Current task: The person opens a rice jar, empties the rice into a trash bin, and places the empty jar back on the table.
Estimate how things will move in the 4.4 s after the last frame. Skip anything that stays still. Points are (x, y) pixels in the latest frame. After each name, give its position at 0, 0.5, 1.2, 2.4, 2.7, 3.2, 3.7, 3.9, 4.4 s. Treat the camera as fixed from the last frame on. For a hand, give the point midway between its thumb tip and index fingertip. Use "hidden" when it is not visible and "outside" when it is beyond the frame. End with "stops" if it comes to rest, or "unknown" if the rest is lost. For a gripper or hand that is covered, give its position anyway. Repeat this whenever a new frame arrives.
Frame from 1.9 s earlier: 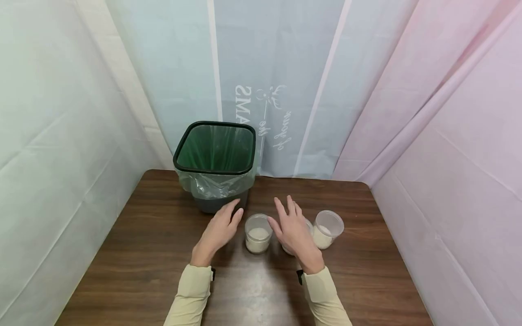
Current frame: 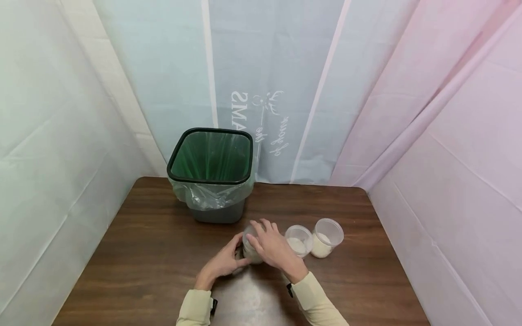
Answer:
clear plastic rice jar: (254, 245) (253, 244) (255, 241) (256, 239) (256, 238) (254, 246) (261, 238) (265, 236) (263, 235)
round clear plastic lid: (254, 237) (253, 236) (257, 234) (260, 230) (260, 229) (259, 238) (268, 231) (274, 229) (273, 228)
left hand: (252, 247) (255, 248) (260, 243) (263, 241) (264, 242) (262, 251) (264, 242) (268, 240) (269, 240)
right hand: (252, 231) (246, 239) (251, 234) (252, 228) (253, 227) (250, 237) (257, 227) (264, 223) (265, 222)

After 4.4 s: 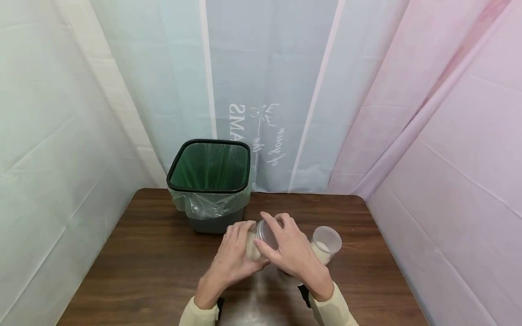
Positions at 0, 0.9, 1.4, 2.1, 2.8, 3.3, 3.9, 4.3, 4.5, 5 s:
clear plastic rice jar: (259, 241) (263, 246) (267, 248) (262, 252) (264, 250) (260, 254) (254, 259) (253, 261) (250, 263) (245, 254)
round clear plastic lid: (268, 234) (272, 239) (279, 243) (271, 246) (275, 244) (271, 248) (264, 253) (263, 256) (261, 258) (266, 250)
left hand: (266, 246) (272, 250) (273, 250) (273, 257) (273, 252) (269, 257) (266, 263) (265, 265) (262, 266) (253, 259)
right hand: (261, 229) (262, 241) (272, 228) (263, 246) (269, 233) (262, 243) (257, 251) (257, 255) (257, 256) (266, 246)

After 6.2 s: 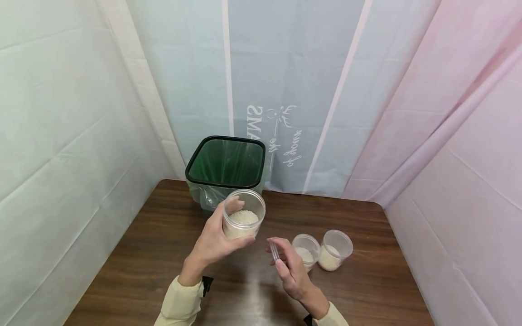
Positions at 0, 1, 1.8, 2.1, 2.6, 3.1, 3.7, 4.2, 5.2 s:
clear plastic rice jar: (242, 218) (211, 175) (209, 157) (206, 148) (201, 146) (197, 143) (198, 143) (198, 147) (197, 151)
round clear plastic lid: (276, 256) (274, 286) (280, 290) stops
left hand: (249, 221) (217, 180) (213, 158) (210, 146) (204, 146) (200, 145) (198, 145) (198, 148) (199, 152)
right hand: (278, 253) (267, 282) (268, 287) (271, 290) (273, 295) (274, 296) (269, 293) stops

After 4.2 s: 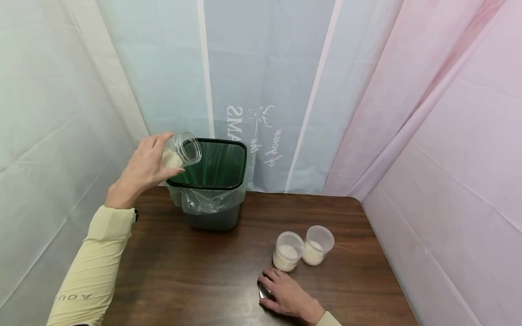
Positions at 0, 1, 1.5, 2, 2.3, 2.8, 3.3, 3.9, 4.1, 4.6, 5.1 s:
clear plastic rice jar: (178, 153) (178, 158) (178, 159) (178, 159) (179, 160) (180, 164) (181, 160) stops
left hand: (178, 154) (179, 158) (182, 159) (181, 160) (181, 160) (181, 164) (181, 161) (181, 160) (179, 160) (178, 158) (180, 154)

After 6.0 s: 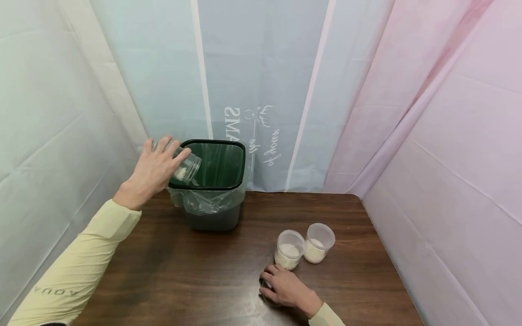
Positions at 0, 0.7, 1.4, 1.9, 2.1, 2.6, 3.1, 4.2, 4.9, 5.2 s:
clear plastic rice jar: (180, 162) (191, 167) (192, 164) (189, 161) (188, 156) (189, 151) (186, 164) (206, 228) (226, 266) (230, 272)
left hand: (178, 158) (192, 161) (193, 166) (190, 158) (185, 152) (188, 154) (190, 167) (210, 227) (231, 267) (234, 276)
right hand: (263, 288) (264, 290) (263, 288) (263, 287) (263, 287) (261, 287) (262, 274) (281, 250) (284, 245) (283, 245)

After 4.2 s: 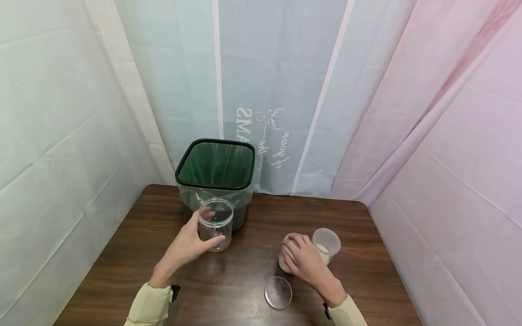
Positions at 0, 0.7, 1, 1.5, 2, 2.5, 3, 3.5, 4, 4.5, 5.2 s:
clear plastic rice jar: (215, 225) (232, 263) (236, 270) stops
lidded clear plastic rice jar: (291, 254) (291, 254) (291, 254) (291, 254) (292, 252) (288, 250) (283, 240) (282, 230) (278, 225) (275, 223) (270, 225)
left hand: (219, 224) (237, 266) (239, 274) (238, 277) (232, 273) (223, 250) (238, 240) (255, 235) (269, 233) stops
right hand: (287, 252) (290, 247) (289, 246) (287, 246) (286, 246) (285, 242) (286, 231) (287, 219) (285, 213) (281, 211) (275, 211)

